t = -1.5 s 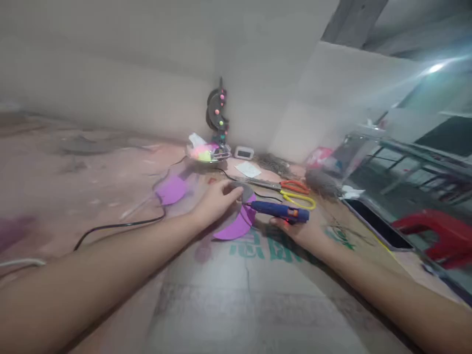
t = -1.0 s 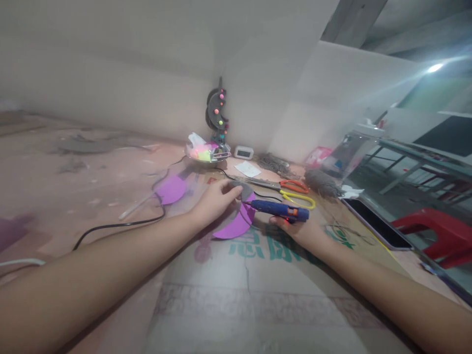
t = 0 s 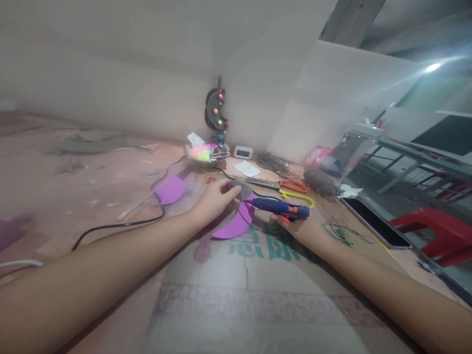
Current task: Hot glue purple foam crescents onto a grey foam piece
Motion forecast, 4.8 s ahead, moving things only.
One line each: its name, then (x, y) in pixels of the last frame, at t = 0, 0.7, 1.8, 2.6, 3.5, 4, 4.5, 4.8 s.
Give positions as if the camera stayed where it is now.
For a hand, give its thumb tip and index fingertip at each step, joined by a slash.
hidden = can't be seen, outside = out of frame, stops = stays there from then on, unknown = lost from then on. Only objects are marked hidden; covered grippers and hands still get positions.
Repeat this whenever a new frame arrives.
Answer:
blue hot glue gun: (280, 208) (284, 205) (287, 200) (288, 156) (266, 163) stops
right hand: (272, 214)/(277, 215) (273, 210)/(280, 211) (276, 206)/(282, 207) (282, 164)/(281, 165) (282, 169)/(282, 169) (268, 200)/(267, 202) (269, 197)/(270, 201) (261, 213)/(270, 212)

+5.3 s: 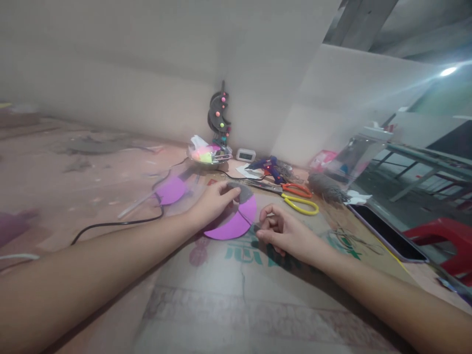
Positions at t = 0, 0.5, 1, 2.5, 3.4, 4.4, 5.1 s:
grey foam piece with purple crescent: (243, 217) (244, 227) (244, 226) (245, 232) (248, 232) (269, 230) (269, 235)
strand of grey yarn: (251, 224) (254, 216) (252, 220) (260, 215) (261, 211) (269, 201) (268, 201)
left hand: (241, 190)/(236, 199) (246, 200)/(242, 205) (245, 198)/(240, 204) (247, 205)/(242, 211) (248, 205)/(243, 212) (251, 201)/(241, 212) (252, 208)/(243, 218)
right hand: (256, 232)/(262, 223) (266, 219)/(258, 216) (258, 225)/(258, 218) (265, 213)/(264, 220) (264, 214)/(257, 218) (268, 205)/(268, 216) (268, 202)/(267, 214)

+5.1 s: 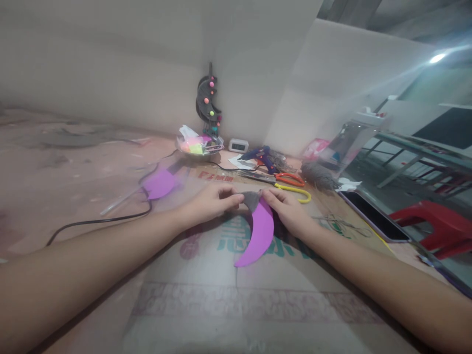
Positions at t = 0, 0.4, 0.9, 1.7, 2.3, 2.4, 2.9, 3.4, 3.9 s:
grey foam piece with purple crescent: (262, 224) (263, 222) (260, 226) (261, 221) (263, 193) (266, 196) (250, 205) (240, 192) (242, 185)
strand of grey yarn: (260, 191) (264, 191) (260, 194) hidden hidden hidden hidden (252, 184) (298, 148)
left hand: (245, 198)/(236, 209) (244, 194)/(234, 206) (245, 198)/(236, 208) (243, 191)/(233, 204) (237, 176)/(237, 192) (236, 174)/(239, 188) (239, 185)/(230, 199) (223, 177)/(219, 187) (219, 173)/(217, 182)
right hand: (260, 192)/(260, 204) (265, 190)/(269, 202) (250, 209)/(256, 218) (255, 199)/(258, 210) (274, 200)/(278, 204) (273, 203)/(275, 207) (260, 211)/(258, 213) (259, 203)/(269, 168) (319, 158)/(324, 136)

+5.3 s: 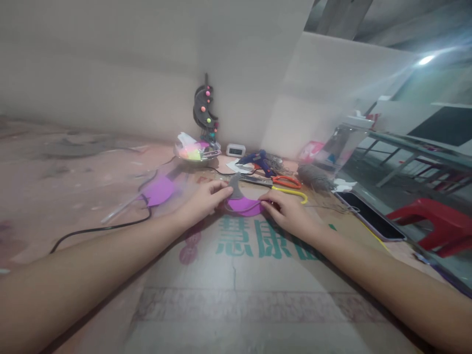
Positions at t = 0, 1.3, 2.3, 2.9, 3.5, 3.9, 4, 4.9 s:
blue hot glue gun: (257, 159) (257, 159) (283, 140) (278, 186) (270, 202) stops
grey foam piece with purple crescent: (242, 205) (248, 195) (249, 196) (243, 194) (247, 190) stops
right hand: (263, 204)/(259, 205) (279, 181)/(279, 171) (273, 153)/(272, 154) (267, 198)/(268, 201) (261, 210)/(266, 211) (261, 212)/(265, 213) (261, 212)/(265, 212) (261, 212)/(269, 214)

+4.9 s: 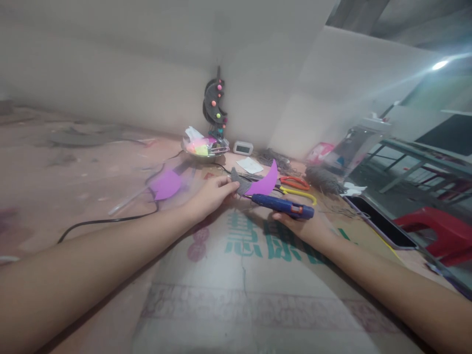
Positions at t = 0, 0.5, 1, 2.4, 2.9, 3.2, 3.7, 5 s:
blue hot glue gun: (282, 206) (282, 206) (281, 206) (286, 201) (288, 198) (288, 197) (288, 197) (291, 152)
grey foam piece with purple crescent: (260, 186) (261, 187) (261, 187) (260, 186) (256, 189) (256, 189) (256, 190) (270, 196)
right hand: (272, 212)/(279, 215) (272, 213)/(282, 216) (271, 214)/(282, 216) (276, 206)/(282, 211) (278, 204)/(280, 205) (278, 203)/(282, 203) (278, 202)/(284, 205) (284, 161)/(287, 163)

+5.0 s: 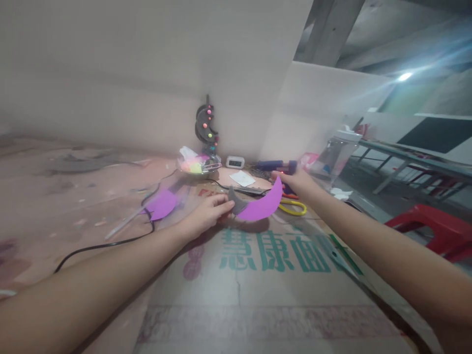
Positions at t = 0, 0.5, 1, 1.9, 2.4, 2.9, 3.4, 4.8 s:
blue hot glue gun: (276, 166) (256, 169) (261, 173) stops
grey foam piece with purple crescent: (259, 208) (257, 205) (248, 187) (249, 192) (244, 186) (246, 188) (247, 189) (250, 186)
strand of grey yarn: hidden hidden hidden (236, 216) (241, 206) (237, 212) (237, 215) (238, 209)
left hand: (238, 203)/(228, 212) (235, 201)/(227, 212) (233, 198)/(231, 202) (235, 203)/(233, 207) (231, 197)/(228, 204) (233, 199)/(229, 205) stops
right hand: (271, 174)/(274, 175) (251, 178)/(256, 179) (262, 195)/(256, 198) (236, 235)/(239, 227) (244, 207)/(246, 206) (234, 222)/(231, 216) (239, 223)/(235, 229) (236, 215)/(233, 212)

